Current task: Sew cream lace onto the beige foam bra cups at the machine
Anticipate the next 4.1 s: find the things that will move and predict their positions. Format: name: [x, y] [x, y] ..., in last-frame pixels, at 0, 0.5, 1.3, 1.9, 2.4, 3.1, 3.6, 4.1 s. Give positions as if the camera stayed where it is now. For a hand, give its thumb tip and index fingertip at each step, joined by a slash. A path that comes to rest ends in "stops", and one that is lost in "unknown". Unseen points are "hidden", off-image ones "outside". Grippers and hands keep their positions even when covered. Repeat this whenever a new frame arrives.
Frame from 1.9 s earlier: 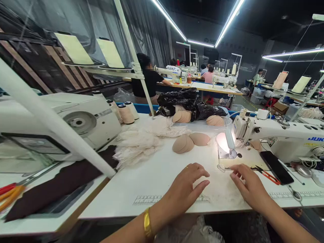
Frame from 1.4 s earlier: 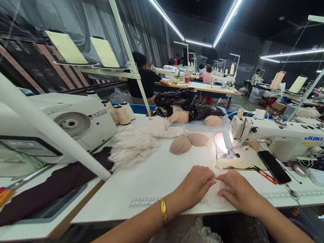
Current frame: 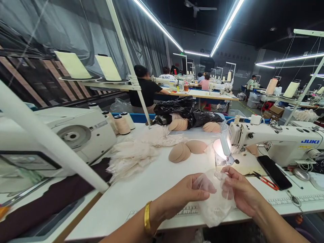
cream lace piece: [215, 196] [203, 208] [201, 192] [203, 194] [204, 201] [208, 166] [218, 166] [219, 165]
beige foam bra cup: [196, 146] [196, 146] [200, 147] [201, 155] [212, 191] [213, 170] [221, 167] [223, 165]
left hand: [213, 198]/[208, 195] [213, 187]/[203, 190] [206, 147]/[205, 143] [193, 147]/[193, 148] [211, 179]/[209, 173] [209, 177]/[205, 181] [217, 171]/[214, 177] [220, 172]/[218, 178]
right hand: [225, 180]/[223, 175] [222, 192]/[219, 194] [219, 168]/[220, 177] [221, 166]/[220, 175] [220, 179]/[221, 182] [224, 172]/[218, 176] [232, 171]/[225, 174] [234, 175]/[229, 180]

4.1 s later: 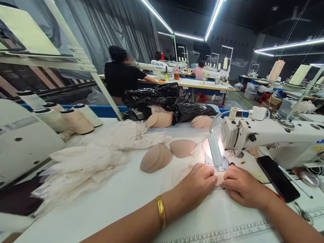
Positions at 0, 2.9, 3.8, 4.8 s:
cream lace piece: [211, 171] [208, 228] [210, 213] [225, 204]
beige foam bra cup: [216, 176] outside [213, 230] [222, 184]
left hand: [213, 181]/[209, 188] outside/[216, 203] [207, 198]/[211, 195] [204, 197]/[215, 202]
right hand: [230, 185]/[223, 192] [237, 195]/[223, 179] [220, 213]/[229, 182] [232, 175]/[222, 178]

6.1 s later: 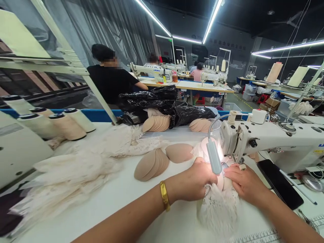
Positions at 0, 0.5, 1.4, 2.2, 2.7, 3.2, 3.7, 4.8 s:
cream lace piece: [221, 201] [221, 195] [220, 187] [221, 173] [226, 178] [221, 173] [220, 169] [220, 169]
beige foam bra cup: [221, 182] [220, 178] [219, 173] [215, 171] [226, 180] [220, 172] [218, 168] [216, 167]
right hand: [235, 180]/[224, 181] [236, 179]/[226, 182] [238, 170]/[231, 171] [233, 174]/[227, 179] [236, 176]/[229, 179] [229, 176]/[222, 171] [234, 172]/[228, 174] [235, 172]/[232, 171]

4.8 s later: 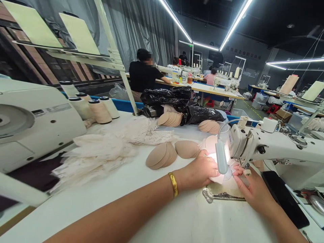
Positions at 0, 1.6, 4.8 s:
right hand: [238, 177]/[235, 176] [231, 181]/[226, 177] [268, 204]/[264, 200]

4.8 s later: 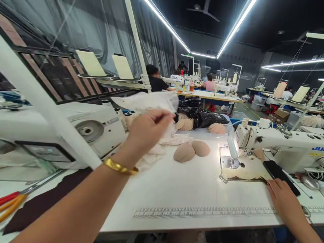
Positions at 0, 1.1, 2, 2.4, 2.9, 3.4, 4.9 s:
cream lace piece: hidden [213, 183] [216, 191] [210, 181] [207, 187] [198, 194] [203, 192]
beige foam bra cup: [182, 153] [182, 153] [182, 153] [182, 153] [182, 153] [182, 153] [194, 145]
right hand: [268, 184]/[266, 182] [254, 185]/[251, 178] [231, 184]/[234, 189] [235, 173]/[237, 183] [232, 169]/[232, 175] [226, 174]/[229, 181] [225, 175]/[227, 176]

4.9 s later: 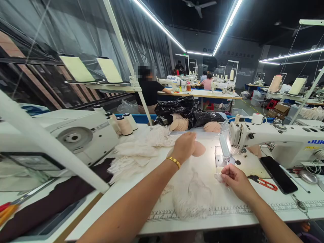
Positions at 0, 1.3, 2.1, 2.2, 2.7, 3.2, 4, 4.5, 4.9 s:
cream lace piece: [196, 193] [205, 196] [220, 171] [221, 170] [222, 171] [222, 171] [221, 172] [210, 153] [209, 153]
beige foam bra cup: [185, 146] [208, 185] [221, 164] [222, 163] [224, 162] [223, 163] [223, 164] [221, 155] [221, 154]
left hand: [199, 139]/[197, 137] [215, 176]/[217, 173] [213, 171]/[212, 177] [213, 171]/[213, 178] [217, 169]/[216, 175] [218, 170]/[217, 177] [220, 170]/[218, 176] [224, 162]/[222, 166] [225, 162]/[222, 166]
right hand: [219, 175]/[222, 176] [230, 173]/[218, 157] [232, 170]/[226, 173] [232, 171]/[226, 173] [232, 172]/[223, 168] [234, 171]/[225, 173] [233, 172]/[225, 175] [233, 169]/[227, 171] [233, 169]/[228, 173]

